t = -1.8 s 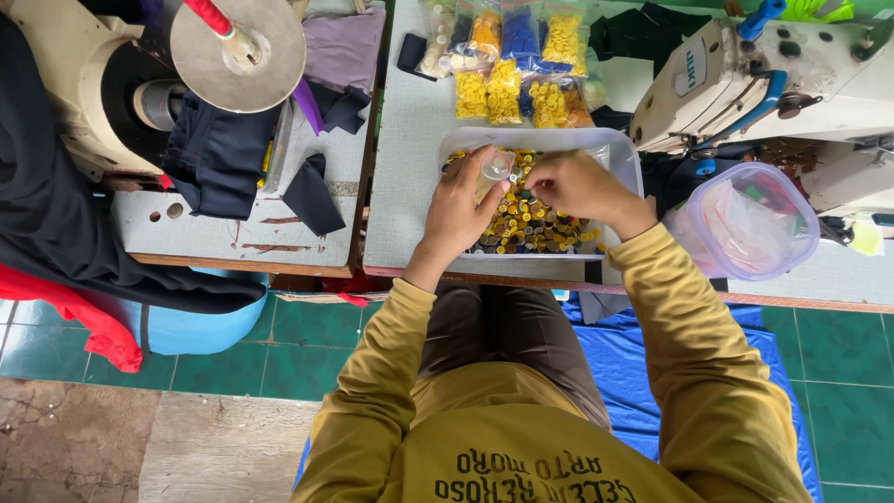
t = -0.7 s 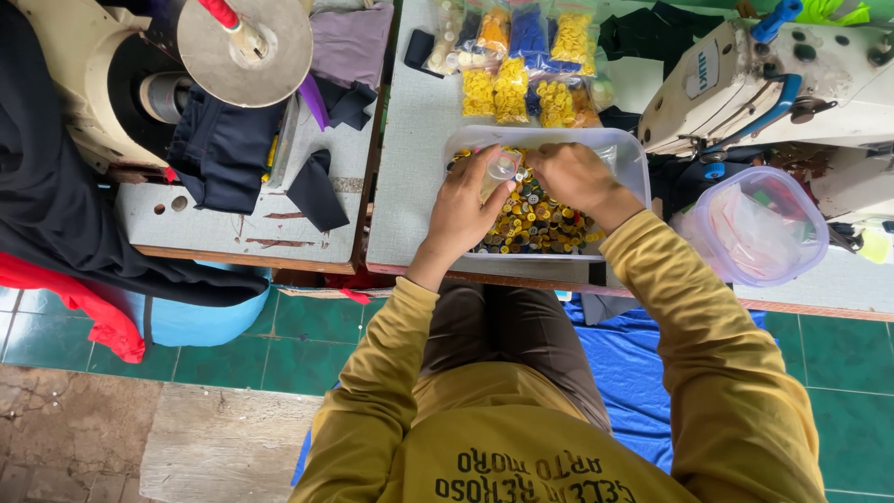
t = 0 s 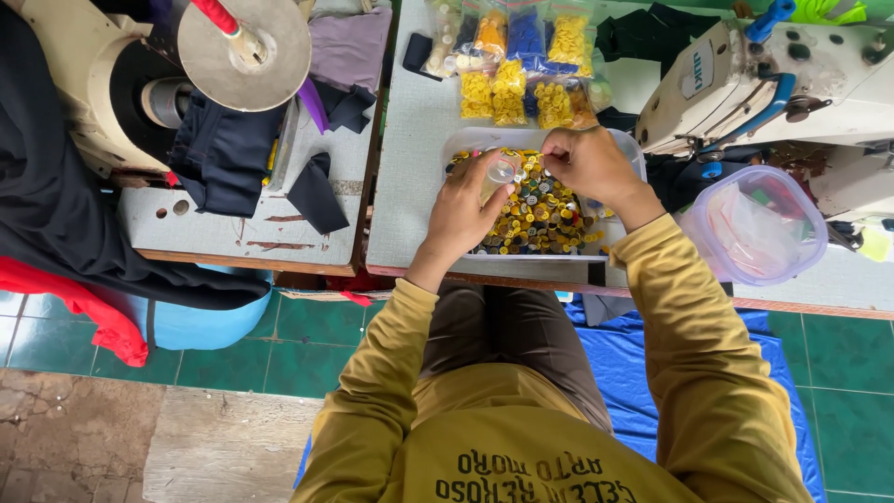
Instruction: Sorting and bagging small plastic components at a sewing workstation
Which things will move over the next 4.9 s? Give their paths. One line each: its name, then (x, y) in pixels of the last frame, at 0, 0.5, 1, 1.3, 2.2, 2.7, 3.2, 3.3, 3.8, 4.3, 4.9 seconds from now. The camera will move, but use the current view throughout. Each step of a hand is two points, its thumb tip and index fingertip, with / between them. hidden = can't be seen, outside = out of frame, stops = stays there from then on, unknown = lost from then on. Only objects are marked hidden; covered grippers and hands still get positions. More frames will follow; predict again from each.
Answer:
right hand: (547, 161)/(544, 154) (530, 152)/(516, 155) (549, 197)/(546, 196) (557, 181)/(551, 187) (540, 167)/(535, 166) (537, 161)/(526, 156) (546, 188)/(546, 183) (548, 183)/(551, 178) (572, 183)/(568, 181) (550, 166)/(549, 162) (542, 153)/(533, 152)

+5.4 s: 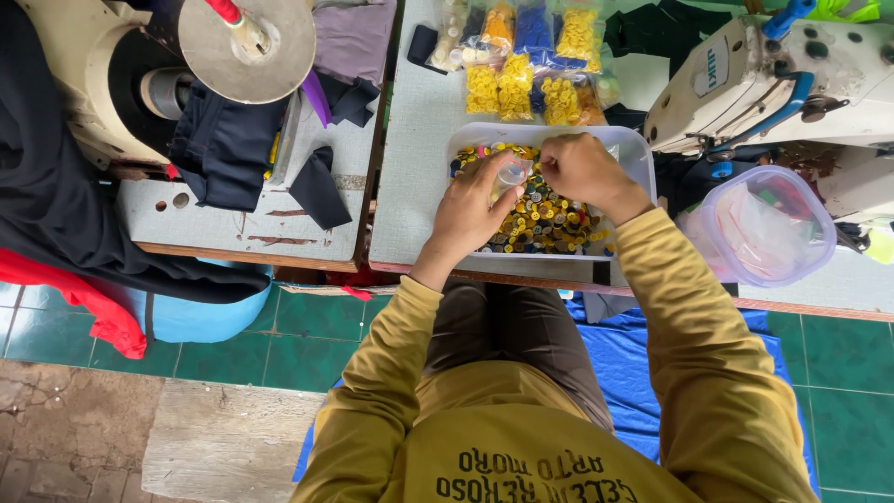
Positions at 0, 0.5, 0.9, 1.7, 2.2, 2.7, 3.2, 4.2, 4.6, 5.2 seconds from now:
right hand: (542, 165)/(542, 163) (550, 190)/(543, 182) (545, 181)/(537, 177) (527, 164)/(520, 157) (546, 193)/(536, 189) (547, 185)/(541, 176) (548, 195)/(544, 198) (536, 152)/(527, 147) (553, 200)/(543, 199) (556, 201)/(547, 201)

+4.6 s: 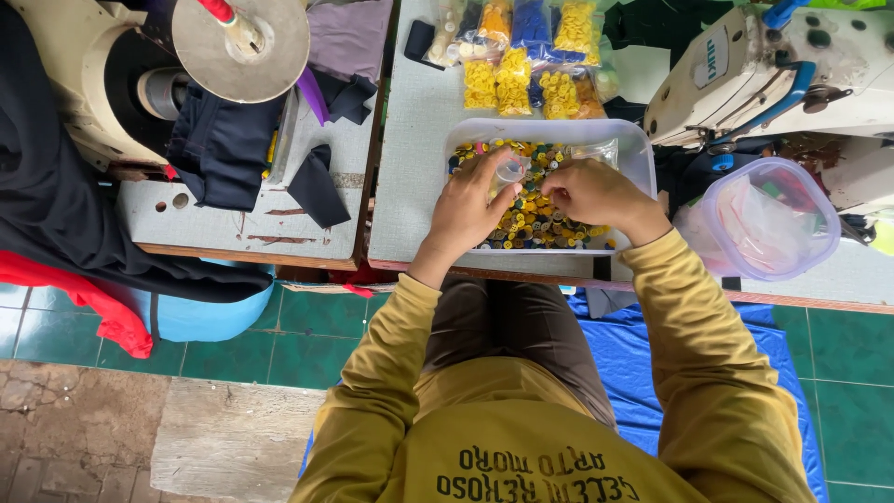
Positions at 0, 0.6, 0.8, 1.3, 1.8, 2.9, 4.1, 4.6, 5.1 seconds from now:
right hand: (552, 196)/(542, 195) (555, 197)/(546, 197) (555, 199)/(551, 197) (557, 178)/(552, 175) (549, 182)/(544, 186) (551, 198)/(546, 197) (555, 179)/(550, 181) (530, 161)/(522, 156) (561, 150)/(548, 152)

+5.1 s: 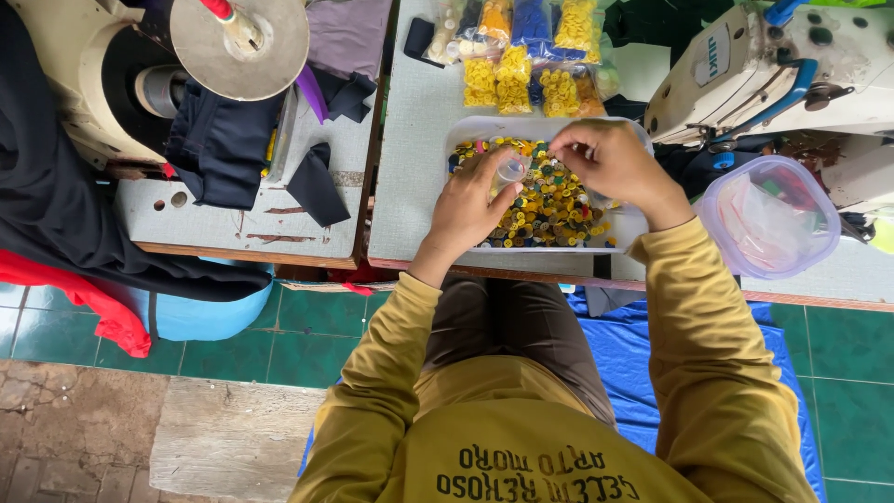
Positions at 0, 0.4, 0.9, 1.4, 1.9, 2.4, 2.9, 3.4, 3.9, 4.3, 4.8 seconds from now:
right hand: (561, 148)/(548, 150) (589, 172)/(582, 174) (577, 182)/(576, 179) (553, 171)/(548, 170) (522, 158)/(512, 156) (541, 179)/(540, 176) (535, 195)/(528, 201) (525, 203)/(519, 199) (533, 183)/(534, 175) (531, 161)/(527, 156) (541, 163)/(526, 165)

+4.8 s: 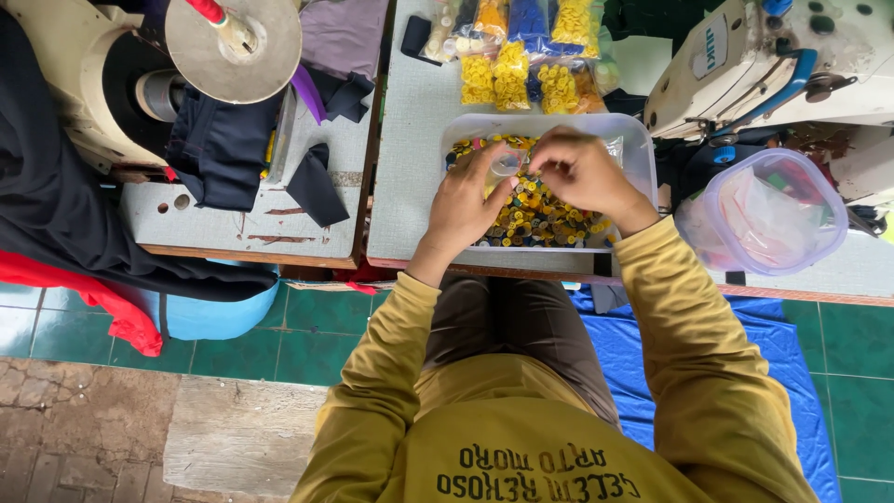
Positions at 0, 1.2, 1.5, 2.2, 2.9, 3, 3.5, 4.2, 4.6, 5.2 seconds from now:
right hand: (540, 160)/(524, 162) (534, 144)/(535, 139) (549, 140)/(540, 135) (548, 159)/(541, 156) (556, 163)/(547, 159) (555, 166)/(545, 165) (571, 155)/(569, 149) (568, 152)/(559, 149) (544, 162)/(539, 160) (536, 164)/(535, 159)

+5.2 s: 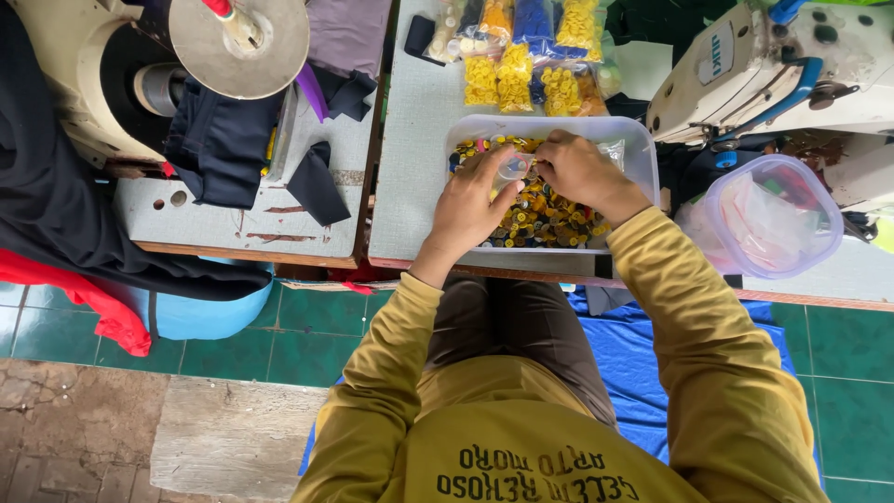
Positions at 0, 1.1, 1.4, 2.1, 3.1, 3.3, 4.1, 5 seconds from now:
right hand: (537, 166)/(536, 160) (546, 137)/(536, 136) (540, 167)/(539, 163) (546, 162)/(547, 159) (522, 174)/(522, 165) (533, 163)/(529, 165) (551, 154)/(541, 151) (539, 142)/(534, 139)

